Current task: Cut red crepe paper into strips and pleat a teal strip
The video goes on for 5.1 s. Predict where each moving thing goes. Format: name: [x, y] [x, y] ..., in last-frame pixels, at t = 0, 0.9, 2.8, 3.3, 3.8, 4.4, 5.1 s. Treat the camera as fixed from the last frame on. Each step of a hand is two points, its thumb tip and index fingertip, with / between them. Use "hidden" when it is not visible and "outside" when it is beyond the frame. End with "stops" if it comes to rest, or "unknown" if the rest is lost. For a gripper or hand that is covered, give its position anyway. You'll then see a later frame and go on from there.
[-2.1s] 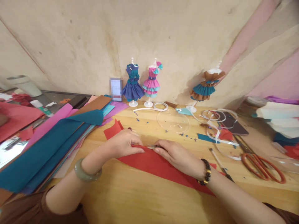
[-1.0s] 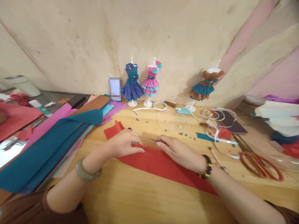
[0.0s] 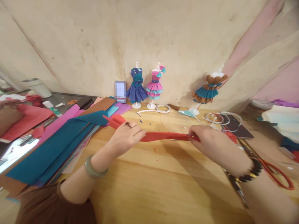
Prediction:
red crepe paper sheet: [159, 136] [152, 150] [146, 146] [136, 141] [142, 149] [141, 154] [139, 154]
small black thread snips: [175, 135] [182, 138] stops
left hand: [141, 134]/[142, 134] [125, 150]/[129, 152] [108, 132]/[104, 132] [99, 105]/[103, 100] unknown
right hand: [192, 138]/[191, 141] [183, 162]/[184, 170] [165, 163]/[159, 168] [148, 194]/[136, 187] [176, 145]/[173, 143] [182, 155]/[182, 155] [184, 139]/[179, 138]

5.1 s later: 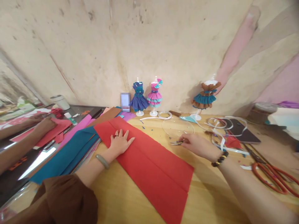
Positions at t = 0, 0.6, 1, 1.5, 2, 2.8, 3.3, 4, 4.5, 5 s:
red crepe paper sheet: [143, 159] [142, 155] [139, 150] [138, 148] [139, 149] [142, 149] [145, 148] [142, 144] stops
small black thread snips: [180, 142] [178, 136] [182, 133] [198, 155] [197, 185] [198, 183] [202, 174] [207, 174] [207, 169] [211, 171]
left hand: [133, 138]/[127, 131] [138, 131]/[134, 125] [173, 154]/[170, 153] [181, 160]/[181, 157] [180, 156]/[180, 157] [181, 149]/[186, 147] [178, 148]/[182, 139] [185, 163]/[185, 150] [185, 167]/[185, 154] [186, 154]/[183, 154]
right hand: [184, 143]/[180, 143] [182, 141]/[179, 143] [187, 135]/[185, 137] [197, 156]/[193, 158] [197, 188]/[195, 192] [189, 196]/[181, 182] [194, 174]/[196, 182] [198, 172]/[199, 181] [204, 171]/[204, 176] [204, 171]/[204, 176]

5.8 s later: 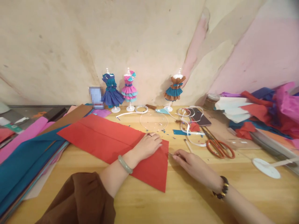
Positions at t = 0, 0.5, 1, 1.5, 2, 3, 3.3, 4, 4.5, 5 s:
small black thread snips: [177, 156] [176, 155] [176, 157] [178, 160] [176, 161] [172, 161] [172, 160] [171, 160] [171, 159] [169, 158]
left hand: [162, 145]/[161, 144] [161, 144]/[161, 142] [159, 142]/[158, 144] [159, 140]/[160, 140] [159, 139]/[162, 137] [160, 138]/[163, 134] stops
right hand: [174, 155]/[175, 161] [174, 155]/[174, 161] [173, 156]/[176, 165] [174, 158]/[178, 168] [174, 159]/[179, 169] [170, 158]/[177, 168] [169, 158]/[173, 167] stops

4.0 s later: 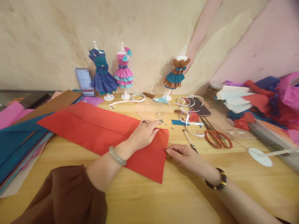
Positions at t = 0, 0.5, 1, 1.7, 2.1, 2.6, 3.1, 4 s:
small black thread snips: [168, 151] [168, 150] [167, 149] [166, 149] [164, 148] stops
right hand: [166, 150]/[168, 158] [166, 149]/[167, 157] [164, 149]/[168, 157] [163, 148]/[168, 158] [161, 149]/[164, 157] stops

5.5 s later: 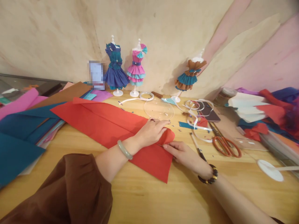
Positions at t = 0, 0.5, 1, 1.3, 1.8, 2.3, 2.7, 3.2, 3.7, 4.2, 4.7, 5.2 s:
small black thread snips: [166, 146] [166, 146] [165, 145] [164, 144] [164, 144] [163, 145] [163, 145] [181, 152] [181, 144] [185, 139] [181, 145] [172, 149]
left hand: [164, 128]/[170, 124] [165, 128]/[170, 124] [165, 128]/[170, 124] [165, 128]/[169, 123] [165, 128]/[169, 123] [165, 128]/[170, 123] [165, 128]/[169, 123] [164, 128]/[169, 122] [173, 138]/[171, 131] [167, 129]/[166, 130] [163, 132]/[162, 133] [163, 130]/[163, 134]
right hand: [162, 145]/[167, 155] [162, 145]/[166, 154] [162, 145]/[167, 154] [160, 145]/[166, 154] [160, 144]/[167, 154] [160, 145]/[166, 154] [160, 145]/[166, 154] [177, 147]/[189, 158] [175, 134]/[177, 145] [181, 132]/[179, 142] [178, 137]/[183, 150] [170, 146]/[180, 156]

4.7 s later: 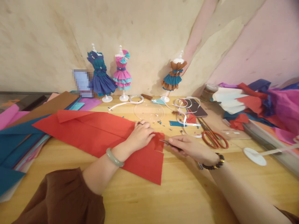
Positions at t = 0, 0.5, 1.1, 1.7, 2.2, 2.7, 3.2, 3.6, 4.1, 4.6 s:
small black thread snips: [171, 145] [163, 150] [160, 150] [159, 148] [158, 148] [157, 148] stops
right hand: [167, 138]/[174, 150] [161, 147]/[172, 156] [158, 147]/[169, 157] [158, 146]/[168, 156] [156, 146]/[163, 157] [155, 147]/[160, 157] [155, 146]/[163, 156] [155, 146]/[162, 156] [154, 146]/[161, 156] [154, 145]/[158, 156]

